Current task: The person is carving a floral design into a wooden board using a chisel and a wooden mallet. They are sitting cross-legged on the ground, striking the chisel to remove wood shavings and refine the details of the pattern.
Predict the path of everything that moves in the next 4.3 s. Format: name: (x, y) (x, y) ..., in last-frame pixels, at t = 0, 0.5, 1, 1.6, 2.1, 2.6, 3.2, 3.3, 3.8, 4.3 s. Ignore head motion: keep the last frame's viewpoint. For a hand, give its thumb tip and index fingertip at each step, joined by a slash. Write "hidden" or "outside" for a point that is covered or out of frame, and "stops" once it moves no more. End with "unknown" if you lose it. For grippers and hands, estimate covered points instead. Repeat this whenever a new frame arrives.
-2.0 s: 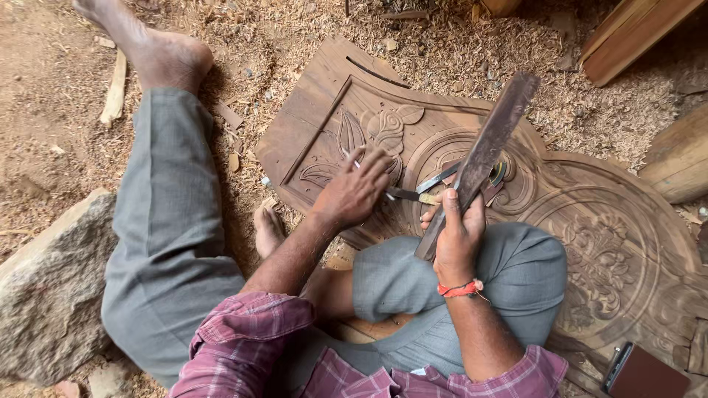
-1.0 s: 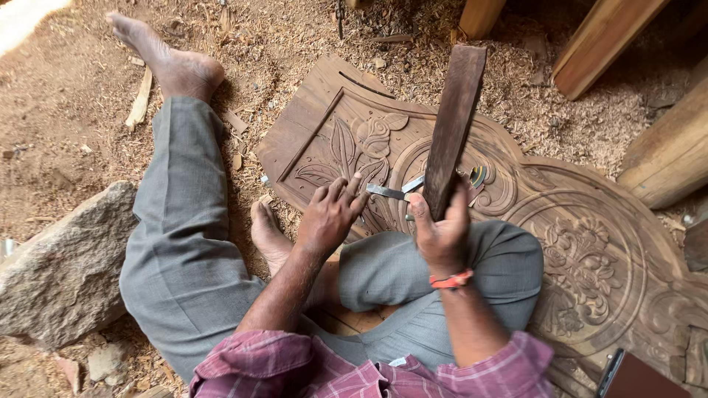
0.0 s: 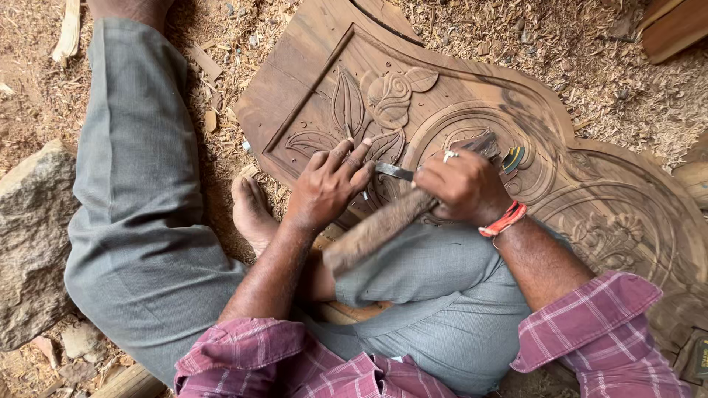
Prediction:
dark wooden mallet stick: (409, 206) (411, 200) (413, 193) (428, 184) (435, 173) (445, 162) (459, 153) (469, 148) (485, 90) (368, 100)
thin dark metal chisel: (357, 164) (355, 164) (356, 159) (351, 153) (349, 147) (349, 145) (308, 134) (279, 114) (298, 118) (307, 116)
left hand: (357, 176)/(370, 157) (353, 176)/(370, 157) (354, 177)/(372, 157) (353, 176)/(369, 154) (356, 176)/(372, 154) (359, 175)/(372, 152) (327, 131)/(328, 120) (286, 110)/(285, 105) (311, 117)/(303, 115) (319, 116)/(309, 113)
right hand: (429, 190)/(426, 181) (428, 182)/(428, 180) (436, 181)/(433, 178) (437, 166)/(443, 168) (440, 154)/(443, 158) (456, 145)/(448, 147) (469, 132)/(471, 130) (470, 122)/(492, 120) (464, 131)/(494, 106) (379, 145)/(398, 85)

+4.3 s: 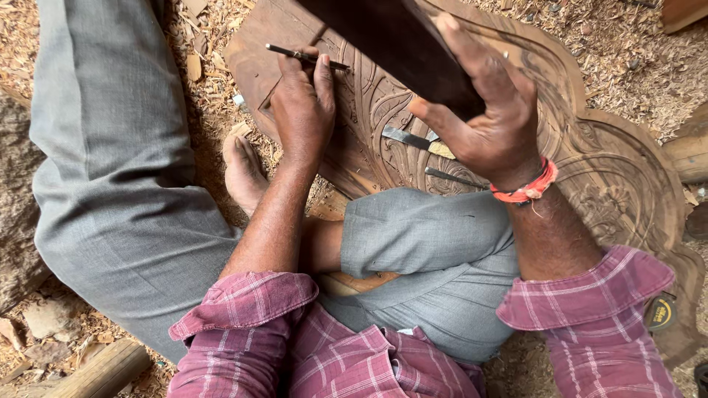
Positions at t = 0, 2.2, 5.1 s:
left hand: (322, 60)/(309, 54) (346, 44)/(334, 35) (332, 33)/(324, 29)

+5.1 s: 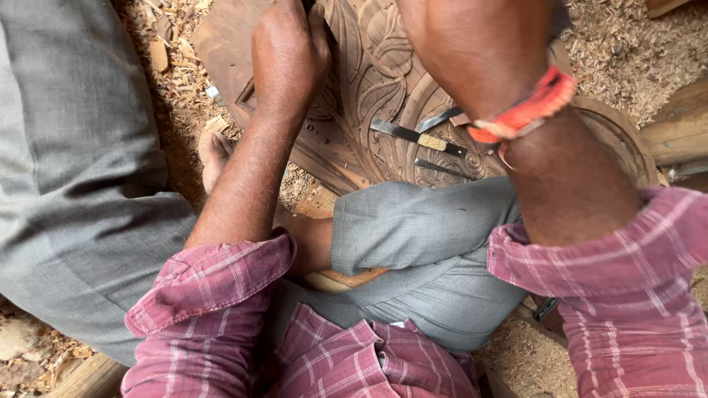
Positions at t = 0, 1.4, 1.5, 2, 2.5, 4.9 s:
dark wooden mallet stick: hidden hidden (479, 15) (479, 55) (458, 59) hidden
left hand: (312, 11)/(303, 7) (336, 16)/(337, 14) (333, 5)/(338, 13) (287, 25)/(272, 15) (291, 23)/(279, 12) outside

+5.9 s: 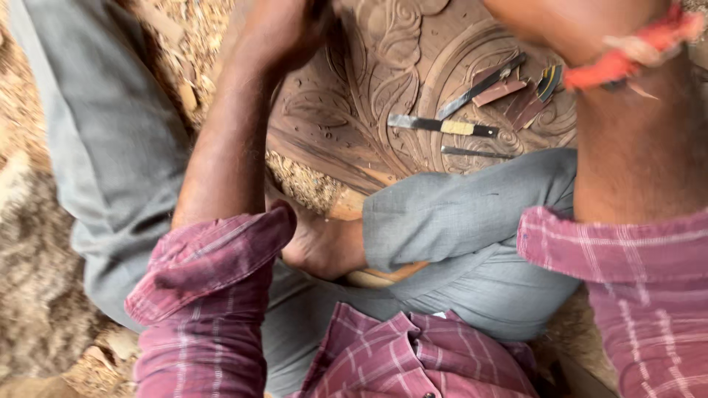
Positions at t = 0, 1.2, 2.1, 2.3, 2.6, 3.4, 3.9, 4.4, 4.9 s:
dark wooden mallet stick: hidden (547, 38) (527, 26) (522, 23) (518, 22) (591, 11) (587, 16) (568, 22) (545, 26)
thin dark metal chisel: hidden (396, 197) (421, 161) (427, 151) (438, 136) hidden hidden (386, 175) (362, 34)
right hand: (476, 30)/(482, 23) (528, 50)/(523, 50) (509, 40)/(493, 55) (493, 48)/(489, 55) (486, 49)/(486, 52) (554, 28)/(553, 32) (552, 31)/(550, 35) (542, 33)/(538, 37) (522, 35)/(520, 38)

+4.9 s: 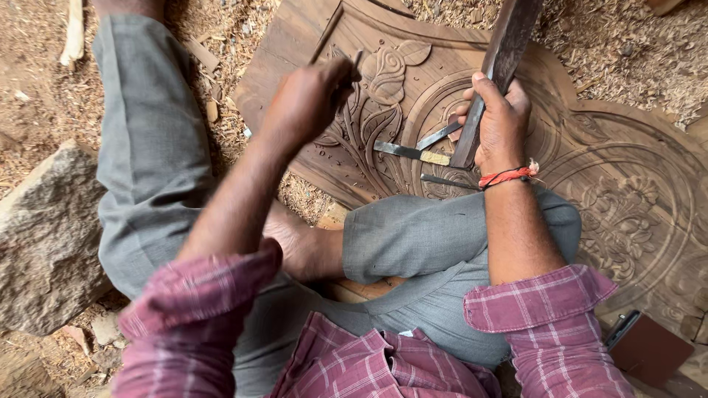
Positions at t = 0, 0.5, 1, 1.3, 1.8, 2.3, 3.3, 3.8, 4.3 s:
dark wooden mallet stick: (498, 69) (485, 73) (484, 73) (484, 74) (454, 71) (453, 71) (447, 78) (481, 76) (453, 76)
thin dark metal chisel: (352, 69) (392, 65) (387, 66) (387, 67) (386, 66) (392, 60) (384, 59) (372, 63) hidden
left hand: (353, 83)/(356, 77) (388, 72)/(386, 66) (383, 71)/(382, 65) (382, 72)/(381, 66) (381, 72)/(378, 67) (387, 67)/(385, 64) (379, 65)/(380, 61) (373, 61)/(375, 59) (367, 59)/(369, 61)
right hand: (479, 74)/(481, 78) (470, 73)/(474, 77) (469, 73)/(472, 76) (465, 74)/(473, 76) (439, 89)/(467, 62) (435, 90)/(464, 62) (442, 94)/(459, 73) (448, 88)/(466, 66) (450, 91)/(463, 65)

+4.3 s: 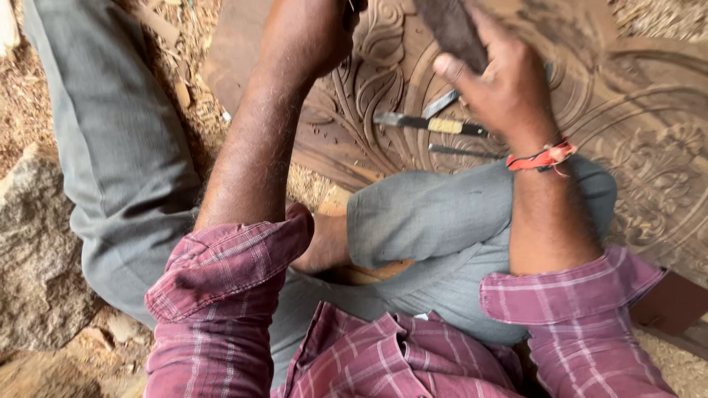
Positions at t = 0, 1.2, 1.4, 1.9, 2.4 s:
dark wooden mallet stick: (454, 31) (494, 29) (490, 29) (496, 32) (488, 36)
left hand: (345, 11)/(348, 13) (343, 107)/(341, 97) (342, 97)/(342, 93) (345, 18)/(349, 14) unknown
right hand: (451, 53)/(466, 13) (467, 43)/(487, 13) (464, 47)/(482, 9) (461, 41)/(483, 21) (454, 46)/(481, 19)

